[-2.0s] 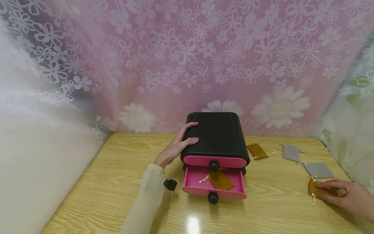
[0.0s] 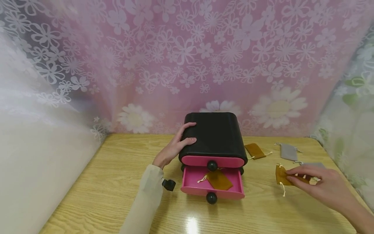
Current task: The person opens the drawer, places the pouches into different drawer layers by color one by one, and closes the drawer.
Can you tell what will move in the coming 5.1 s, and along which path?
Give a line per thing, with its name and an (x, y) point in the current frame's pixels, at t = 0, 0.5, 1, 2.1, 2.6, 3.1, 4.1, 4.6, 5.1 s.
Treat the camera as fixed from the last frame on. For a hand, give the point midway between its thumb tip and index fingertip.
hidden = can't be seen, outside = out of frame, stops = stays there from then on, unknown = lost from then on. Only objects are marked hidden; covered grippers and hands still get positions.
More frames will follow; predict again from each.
brown drawstring pouch: (287, 176) (273, 176) (262, 177) (245, 178) (238, 178) (228, 179) (220, 181) stops
right hand: (292, 178) (277, 178) (268, 180) (248, 180) (242, 180) (232, 182) (227, 184) (245, 178) (260, 168)

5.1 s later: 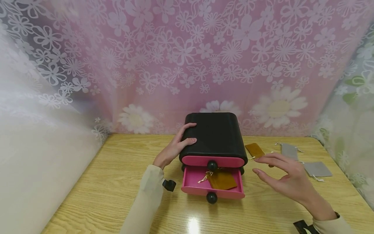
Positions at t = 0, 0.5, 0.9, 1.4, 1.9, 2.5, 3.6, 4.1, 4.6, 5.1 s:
brown drawstring pouch: (255, 151) (255, 151) (255, 151) (255, 151) (253, 150) (255, 151) (259, 157) (264, 159) (267, 162) (266, 166)
right hand: (260, 167) (265, 155) (268, 151) (261, 146) (260, 146) (260, 150) (266, 155) (271, 159) (274, 162) (276, 168)

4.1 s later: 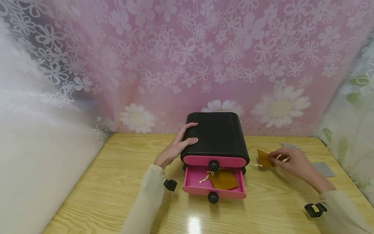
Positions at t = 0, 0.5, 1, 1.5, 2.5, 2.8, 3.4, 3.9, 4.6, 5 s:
brown drawstring pouch: (266, 159) (269, 162) (269, 166) (262, 170) (241, 174) (235, 176) (227, 177) (224, 177) (222, 178) (220, 178)
right hand: (273, 159) (277, 162) (278, 168) (274, 173) (254, 178) (248, 180) (239, 182) (235, 184) (231, 183) (228, 181)

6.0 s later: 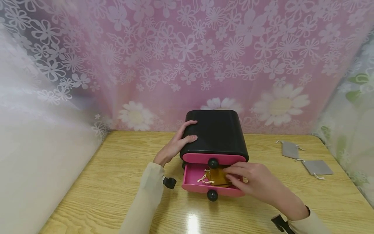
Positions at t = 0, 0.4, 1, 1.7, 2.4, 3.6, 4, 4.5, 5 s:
pink drawer with black knob: (213, 183) (213, 183) (213, 183) (214, 183) (214, 181) (214, 176) (214, 174) (213, 173) (213, 170)
right hand: (229, 178) (234, 187) (228, 199) (217, 202) (217, 195) (216, 186) (216, 182) (216, 178) (216, 175)

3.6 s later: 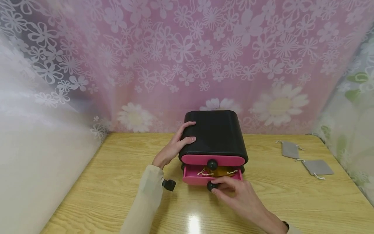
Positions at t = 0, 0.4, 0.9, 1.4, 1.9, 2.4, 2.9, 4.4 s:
right hand: (215, 187) (215, 184) (216, 180) (215, 177) (215, 176) (215, 176) (218, 177) (216, 187)

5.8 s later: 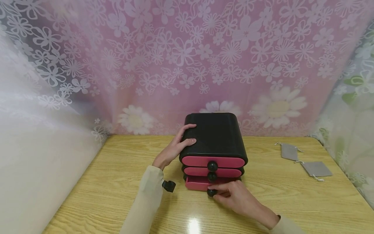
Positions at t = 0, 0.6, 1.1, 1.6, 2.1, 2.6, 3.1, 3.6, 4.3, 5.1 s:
pink drawer with black knob: (212, 185) (212, 188) (212, 190) (212, 192) stops
right hand: (214, 193) (214, 197) (215, 204) (215, 210) (215, 214) (216, 218) (216, 218) (219, 219) (240, 207) (272, 180)

